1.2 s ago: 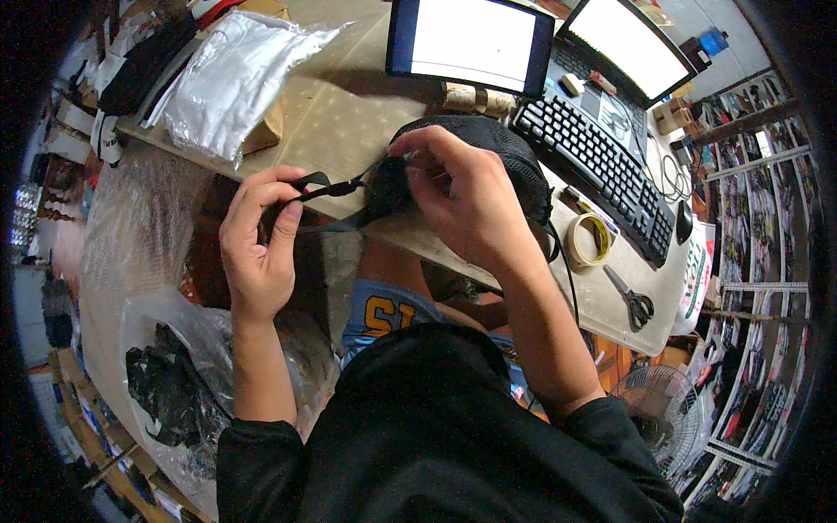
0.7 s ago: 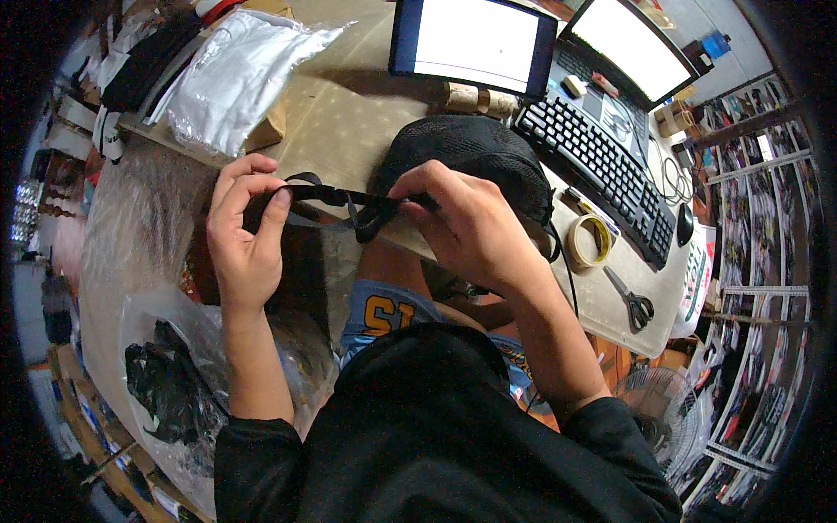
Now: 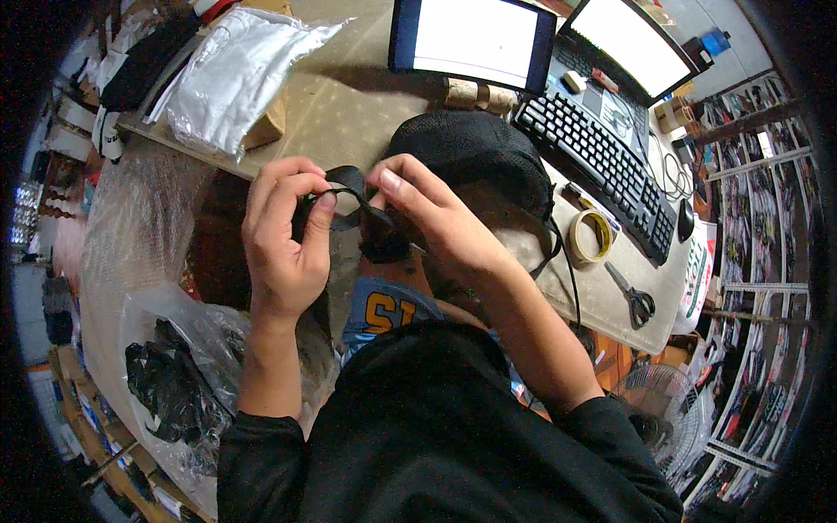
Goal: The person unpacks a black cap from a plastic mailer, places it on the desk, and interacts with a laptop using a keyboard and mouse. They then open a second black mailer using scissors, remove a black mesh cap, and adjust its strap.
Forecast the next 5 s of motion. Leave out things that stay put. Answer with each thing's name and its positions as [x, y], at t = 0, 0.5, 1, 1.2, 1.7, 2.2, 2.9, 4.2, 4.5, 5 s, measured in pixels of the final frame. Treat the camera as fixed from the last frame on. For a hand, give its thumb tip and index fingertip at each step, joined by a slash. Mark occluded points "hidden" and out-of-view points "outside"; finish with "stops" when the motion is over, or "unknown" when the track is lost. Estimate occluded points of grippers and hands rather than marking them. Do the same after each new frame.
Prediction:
black mesh cap with buckle strap: [468, 157] [460, 158] [460, 156] [460, 156] [482, 163] [472, 165] [454, 168] [440, 177] [464, 170] [494, 180]
left hand: [325, 193]/[320, 186] [270, 141]/[266, 135] [227, 159]/[229, 151] [238, 253]/[236, 230] [340, 360]/[347, 328] [351, 214]/[342, 192] [353, 276]/[344, 262] [456, 355]/[452, 354] [482, 343]/[484, 326] [490, 346]/[494, 321]
right hand: [371, 182]/[369, 196] [344, 209]/[346, 240] [362, 213]/[356, 246] [391, 258]/[398, 240] [547, 257]/[552, 249] [548, 247]/[555, 234] [540, 292]/[548, 276] [482, 370]/[485, 348] [515, 364]/[523, 341] [524, 349]/[543, 314]

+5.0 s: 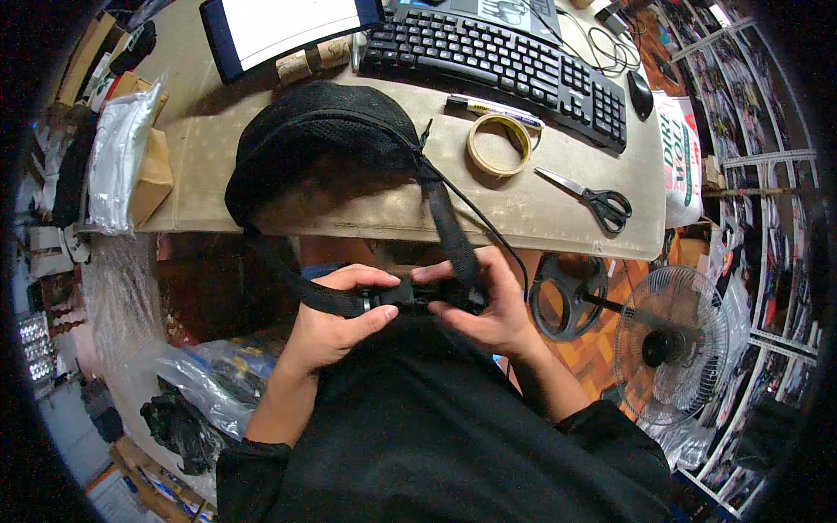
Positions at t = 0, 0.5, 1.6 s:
right hand: [434, 306]/[445, 260] [431, 291]/[443, 250] [408, 318]/[402, 267]

